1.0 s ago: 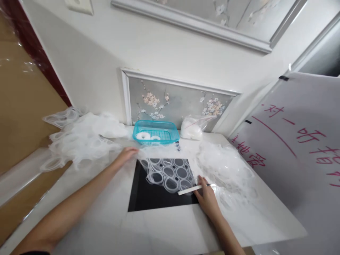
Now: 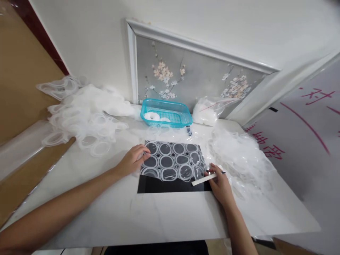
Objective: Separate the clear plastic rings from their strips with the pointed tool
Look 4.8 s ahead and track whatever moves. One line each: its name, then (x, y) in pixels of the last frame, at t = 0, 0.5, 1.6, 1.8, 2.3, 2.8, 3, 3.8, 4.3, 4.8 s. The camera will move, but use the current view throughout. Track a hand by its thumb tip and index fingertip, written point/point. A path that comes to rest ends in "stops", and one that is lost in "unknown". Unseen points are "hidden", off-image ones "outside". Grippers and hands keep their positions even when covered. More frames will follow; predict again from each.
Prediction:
white pointed tool with black tip: (208, 178) (210, 179) (198, 135) (189, 141) (159, 155) (160, 159) (164, 176) (184, 169) (181, 166) (213, 137)
sheet of clear plastic rings: (172, 156) (173, 157) (170, 149) (169, 152) (173, 152) stops
left hand: (150, 155)/(149, 155) (147, 144)/(146, 155) (145, 119)/(143, 121) (147, 130)/(148, 125) (139, 186)/(145, 183) (141, 190)/(145, 183) (144, 188)/(144, 185) (152, 197)/(153, 190) (156, 198)/(159, 184) (156, 196)/(159, 185)
right hand: (206, 173)/(207, 171) (209, 175)/(210, 172) (197, 131)/(202, 134) (194, 132)/(187, 139) (145, 164)/(145, 167) (146, 168)/(145, 170) (147, 176)/(143, 180) (166, 173)/(162, 173) (165, 171)/(161, 172) (192, 139)/(185, 137)

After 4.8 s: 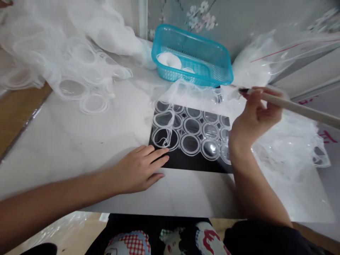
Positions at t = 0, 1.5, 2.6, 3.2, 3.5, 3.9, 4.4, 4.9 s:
white pointed tool with black tip: (290, 106) (270, 150) (327, 154) (271, 165) (259, 173) (291, 132) (257, 136) outside
left hand: (163, 172)/(168, 159) (193, 175)/(192, 167) (207, 180)/(207, 166) (223, 180)/(225, 165) (223, 182)/(225, 165) (227, 167)/(228, 151) (221, 158)/(223, 142) (226, 171)/(225, 143)
right hand: (235, 106)/(218, 101) (237, 137)/(228, 136) (263, 139)/(247, 134) (244, 157)/(236, 155) (257, 151)/(250, 147) (263, 126)/(254, 127) (242, 132)/(232, 135) (318, 111)/(296, 109)

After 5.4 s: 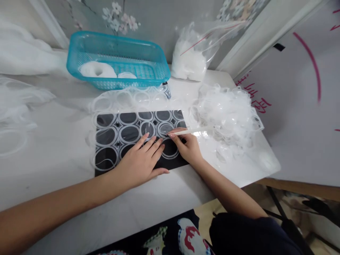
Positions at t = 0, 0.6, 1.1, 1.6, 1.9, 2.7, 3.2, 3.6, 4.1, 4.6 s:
white pointed tool with black tip: (185, 132) (185, 126) (169, 136) (178, 132) (152, 137) (146, 140) (145, 152) (170, 99) (121, 126) (115, 132)
left hand: (169, 171)/(164, 146) (153, 170)/(151, 141) (144, 169)/(143, 143) (144, 176)/(144, 146) (127, 180)/(132, 148) (120, 183)/(125, 153) (120, 187)/(125, 153) (119, 192)/(125, 156) (120, 205)/(126, 160) (122, 203)/(125, 160)
right hand: (171, 134)/(167, 136) (164, 127)/(159, 129) (150, 140)/(146, 141) (168, 115)/(164, 116) (134, 134)/(128, 137) (125, 148)/(119, 148) (123, 155)/(116, 156) (148, 95)/(142, 97) (103, 135)/(100, 139) (98, 150)/(94, 153)

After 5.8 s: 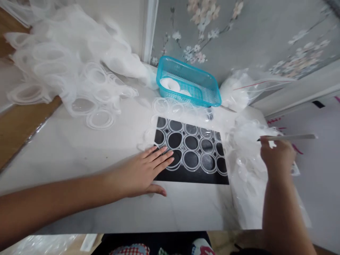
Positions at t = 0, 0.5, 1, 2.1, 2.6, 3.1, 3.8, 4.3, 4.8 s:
white pointed tool with black tip: (287, 138) (255, 156) (279, 158) (198, 145) (184, 150) (195, 145) (186, 150) (184, 152) (181, 184)
left hand: (169, 196)/(175, 160) (157, 165)/(161, 137) (155, 158)/(163, 135) (164, 163)/(155, 159) (156, 186)/(159, 175) (158, 173)/(152, 169) (155, 184)/(154, 175) (155, 186)/(157, 168) (157, 193)/(157, 175)
right hand: (263, 140)/(261, 140) (231, 155)/(227, 157) (250, 149)/(247, 149) (180, 147)/(176, 148) (165, 160)/(164, 161) (175, 153)/(174, 152) (166, 161)/(165, 162) (164, 162)/(163, 164) (170, 151)/(168, 153)

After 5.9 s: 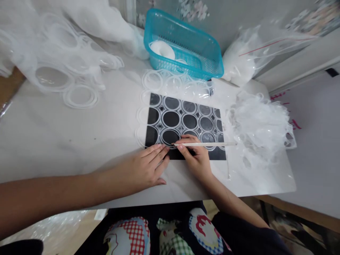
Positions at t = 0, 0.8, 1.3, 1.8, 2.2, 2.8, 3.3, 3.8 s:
white pointed tool with black tip: (203, 145) (307, 102) (221, 149) (220, 152) (291, 132) (236, 150) (235, 153) (272, 144)
small bunch of clear plastic rings: hidden hidden (194, 139) (196, 138) (203, 138) (213, 138) hidden hidden
left hand: (166, 182)/(168, 157) (171, 185)/(168, 156) (187, 183)/(185, 155) (187, 176)/(188, 151) (188, 181)/(186, 155) (201, 172)/(202, 153) (203, 172)/(202, 153) (206, 171)/(204, 156)
right hand: (178, 145)/(174, 145) (270, 97)/(255, 92) (196, 145)/(191, 145) (196, 147)/(191, 145) (262, 116)/(245, 113) (215, 144)/(209, 144) (214, 148)/(207, 146) (252, 133)/(241, 134)

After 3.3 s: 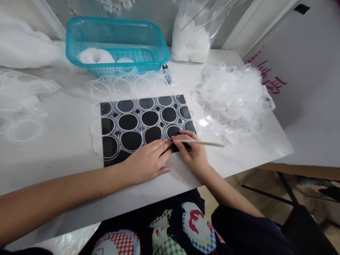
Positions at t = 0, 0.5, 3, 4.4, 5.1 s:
white pointed tool with black tip: (197, 142) (232, 121) hidden hidden hidden
right hand: (176, 143)/(170, 143) (210, 115)/(203, 119) unknown

